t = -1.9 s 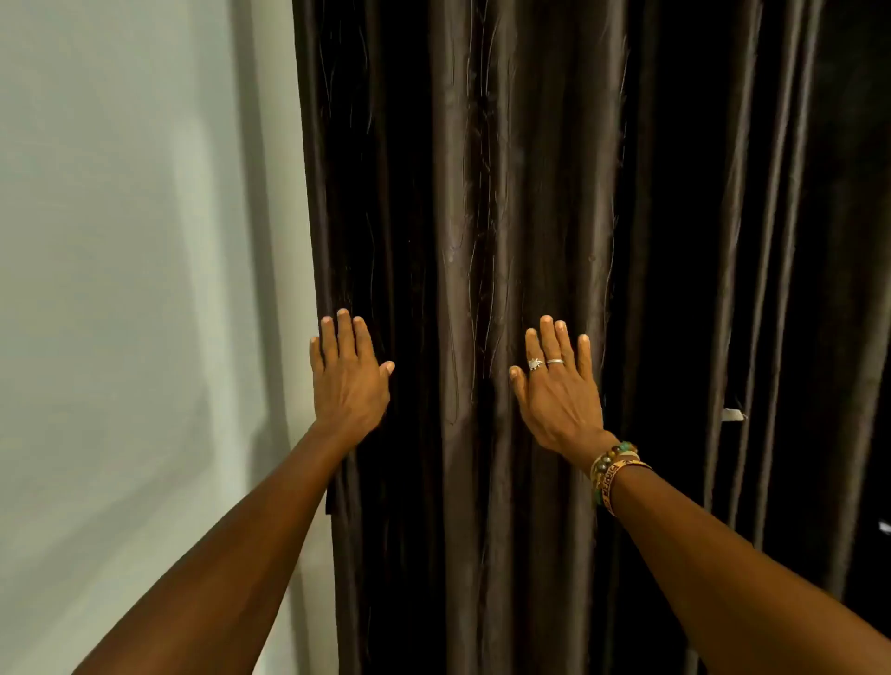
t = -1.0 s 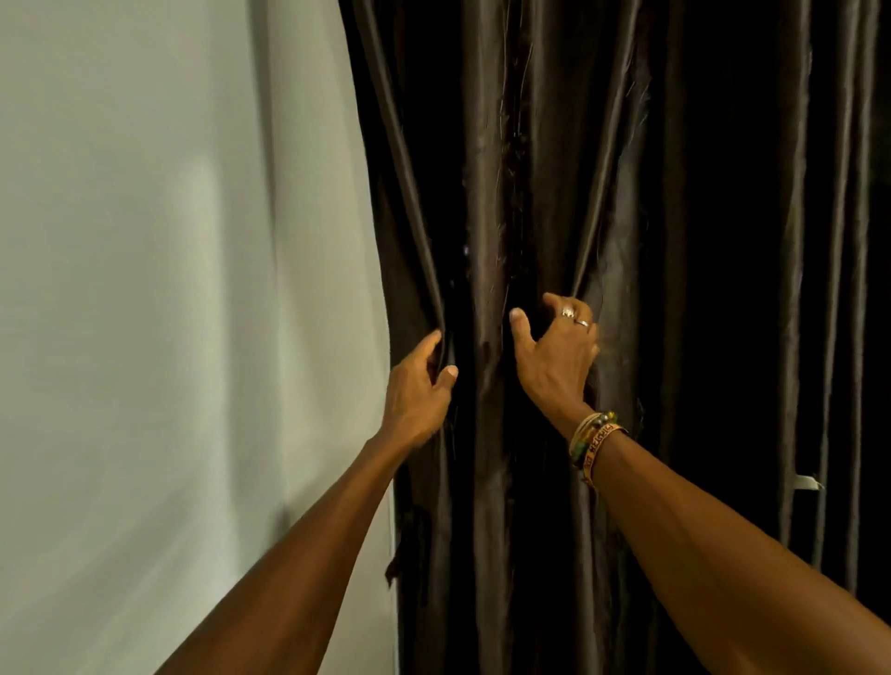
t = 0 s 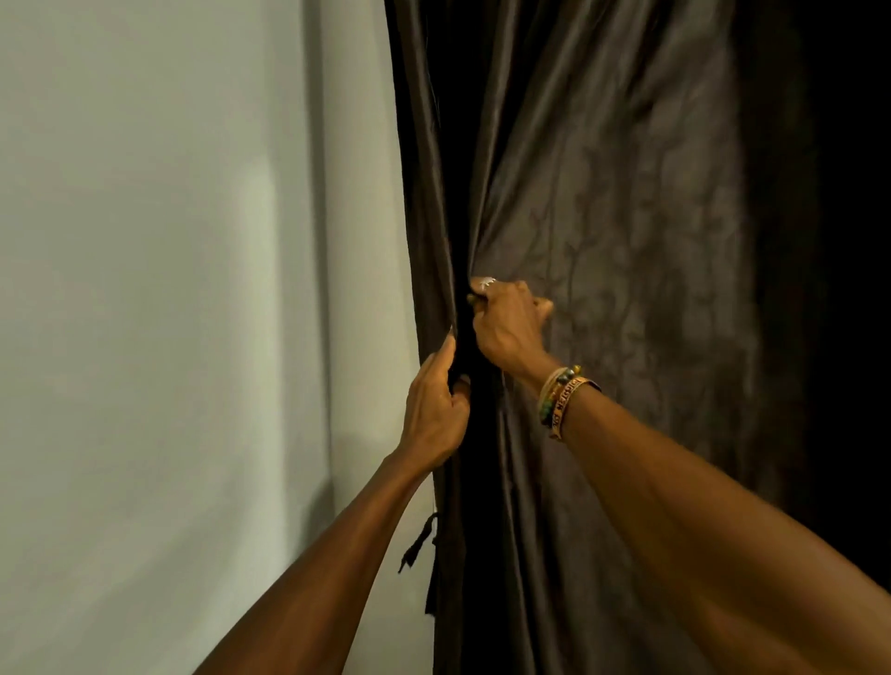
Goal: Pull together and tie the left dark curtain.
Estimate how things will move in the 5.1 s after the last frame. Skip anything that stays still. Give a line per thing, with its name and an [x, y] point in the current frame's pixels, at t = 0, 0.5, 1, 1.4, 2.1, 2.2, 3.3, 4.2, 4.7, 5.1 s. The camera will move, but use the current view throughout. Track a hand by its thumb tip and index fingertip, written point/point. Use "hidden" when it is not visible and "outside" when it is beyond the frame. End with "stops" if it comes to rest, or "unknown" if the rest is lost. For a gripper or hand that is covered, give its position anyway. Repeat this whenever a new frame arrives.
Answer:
dark brown curtain panel: [571, 334] [581, 327] [601, 348] [608, 332] [580, 353] [568, 350] [569, 223] [571, 185] [545, 198] [553, 173]
left hand: [462, 375]/[449, 330] [453, 358]/[444, 349] [470, 371]/[445, 352] [486, 374]/[465, 335] [494, 351]/[493, 358] [478, 354]/[474, 381] [523, 216]/[489, 148] [608, 99]/[498, 55] [564, 143]/[521, 61] [586, 69]/[474, 25]
right hand: [492, 309]/[472, 309] [494, 253]/[484, 270] [643, 295]/[693, 292] [606, 303]/[587, 305] [527, 244]/[519, 262] [611, 204]/[642, 191] [645, 189]/[647, 142] outside outside outside

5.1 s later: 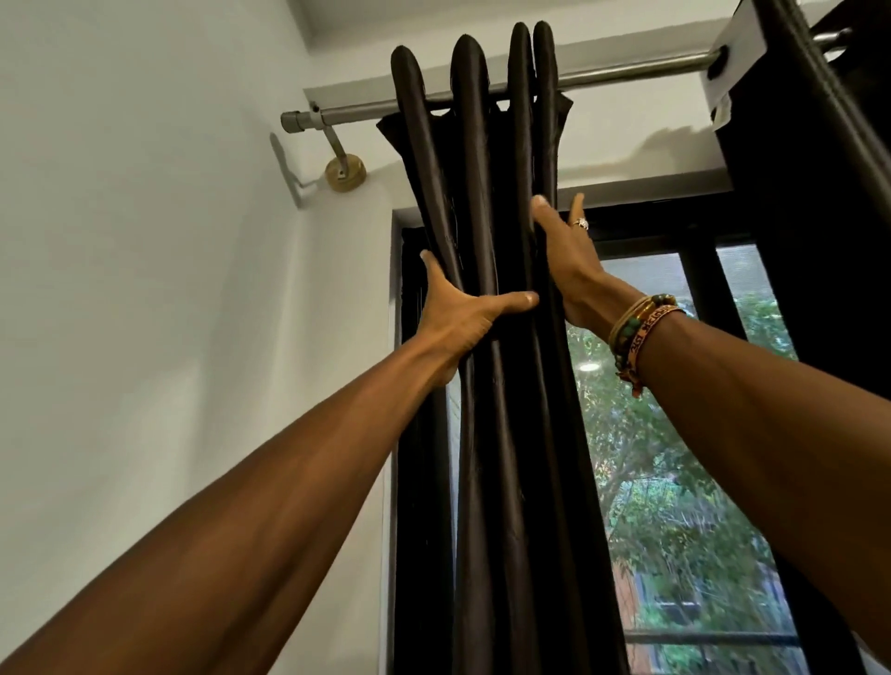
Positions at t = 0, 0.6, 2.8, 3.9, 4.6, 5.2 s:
dark brown curtain panel: [515, 390] [479, 408] outside outside outside outside
left hand: [537, 292]/[424, 251] [502, 368]/[485, 304] [455, 574]/[492, 596] outside outside outside
right hand: [537, 208]/[581, 199] [412, 244]/[466, 205] unknown

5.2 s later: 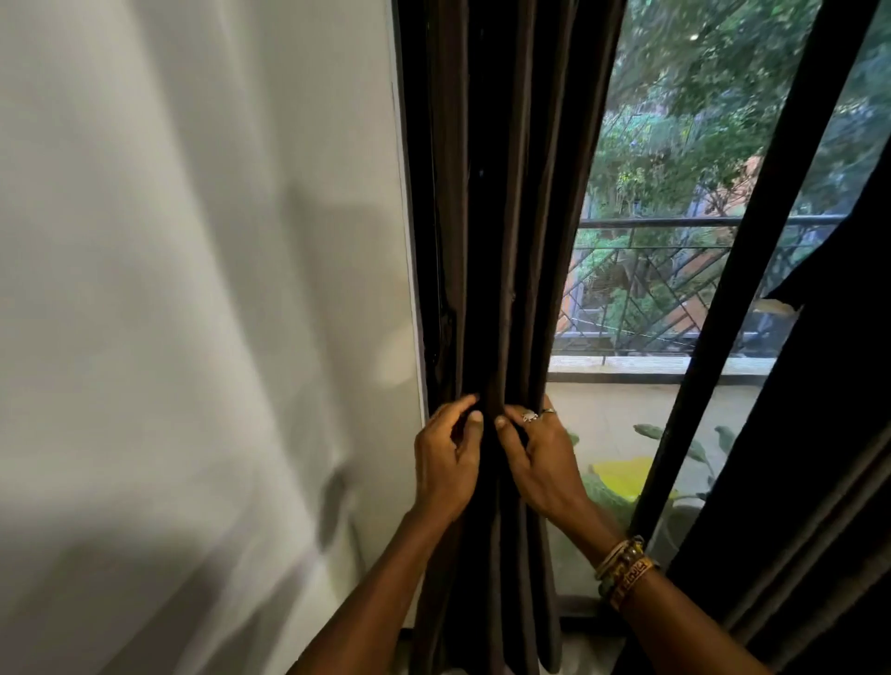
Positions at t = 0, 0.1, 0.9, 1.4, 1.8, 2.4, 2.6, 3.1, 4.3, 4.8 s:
dark brown curtain panel: [494, 306] [495, 307] [512, 302] [513, 312] [533, 313] [561, 361] [527, 341] [543, 291] [533, 301] [526, 320]
left hand: [475, 413]/[482, 401] [497, 402]/[495, 404] [510, 406]/[506, 392] [545, 427]/[496, 391] [470, 411]/[464, 409] [577, 459]/[504, 419] [550, 459]/[510, 430] [555, 458]/[570, 419] [507, 402]/[500, 378] [504, 374]/[484, 375]
right hand: [506, 418]/[489, 406] [508, 431]/[483, 405] [526, 427]/[537, 394] [551, 454]/[534, 409] [602, 479]/[590, 457] [572, 558]/[535, 528] [623, 452]/[602, 429] [534, 311]/[506, 332] [542, 364]/[526, 368] [576, 361]/[556, 342]

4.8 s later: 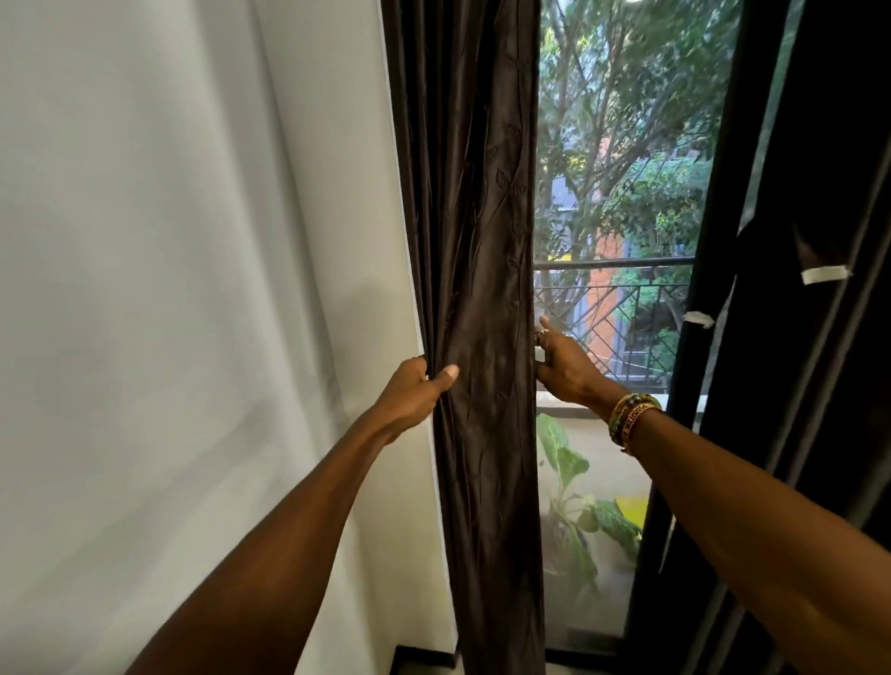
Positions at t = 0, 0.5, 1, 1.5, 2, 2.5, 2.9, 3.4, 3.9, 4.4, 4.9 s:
left hand: [458, 364]/[451, 369] [471, 378]/[460, 371] [465, 360]/[444, 379] [476, 362]/[465, 393] [494, 375]/[471, 392] [468, 390]/[485, 389] [444, 364]/[459, 368] [477, 389]/[481, 377] [455, 360]/[463, 360] [478, 385]/[475, 358] [478, 376]/[479, 366]
right hand: [521, 359]/[507, 345] [486, 348]/[473, 343] [507, 356]/[503, 359] [540, 366]/[523, 375] [508, 368]/[498, 353] [480, 379]/[462, 374] [454, 341]/[488, 394] [465, 357]/[468, 382] [482, 362]/[478, 385] [487, 355]/[491, 391] [487, 368]/[493, 375]

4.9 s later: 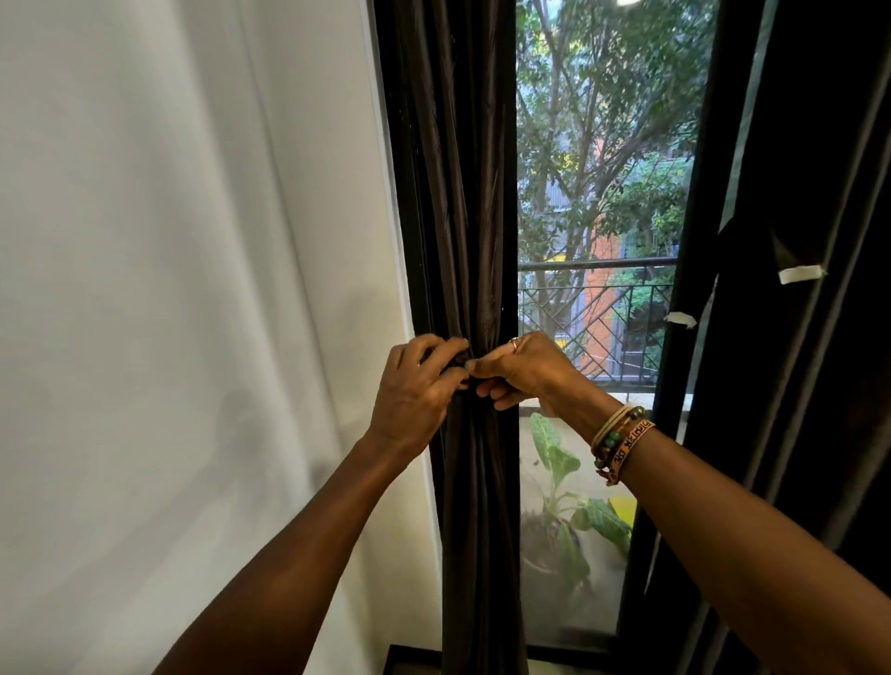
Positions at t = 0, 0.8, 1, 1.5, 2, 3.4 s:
dark brown curtain panel: [473, 320] [462, 320] [470, 317] [473, 322] [474, 323] [469, 269]
left hand: [458, 373]/[459, 364] [446, 377]/[453, 369] [495, 405]/[472, 375] [454, 375]/[451, 373] [455, 383]/[450, 382] [501, 390]/[494, 387]
right hand: [466, 365]/[473, 373] [478, 358]/[490, 373] [490, 360]/[488, 371] [493, 357]/[493, 352] [510, 322]/[504, 325] [455, 306]/[482, 292]

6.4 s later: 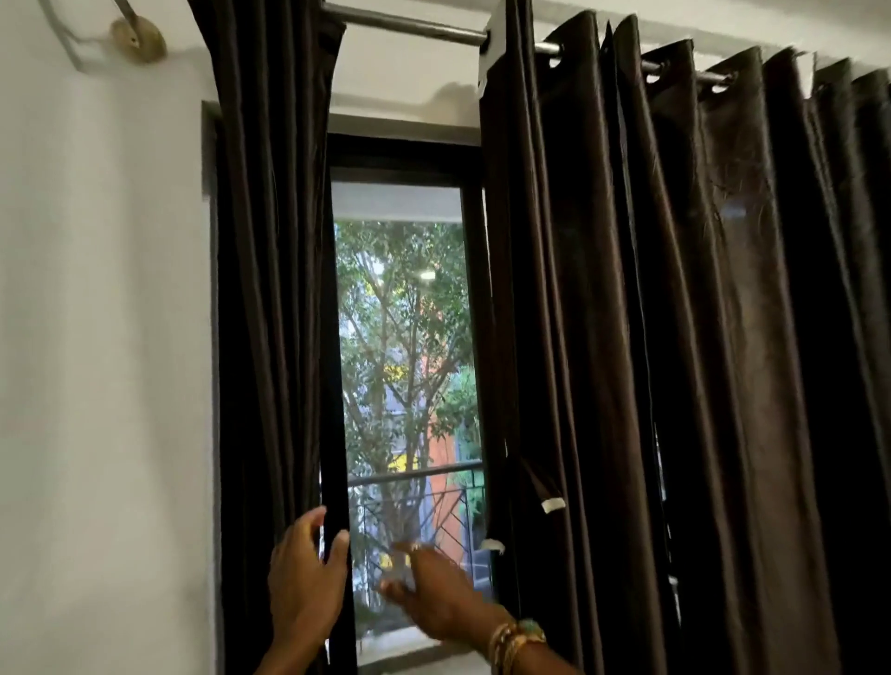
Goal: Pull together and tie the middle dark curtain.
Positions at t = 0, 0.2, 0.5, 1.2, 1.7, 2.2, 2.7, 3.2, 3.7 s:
dark brown curtain panel: [571, 348] [571, 348] [571, 348] [571, 348] [571, 348] [561, 325] [536, 281] [517, 269] [530, 283]

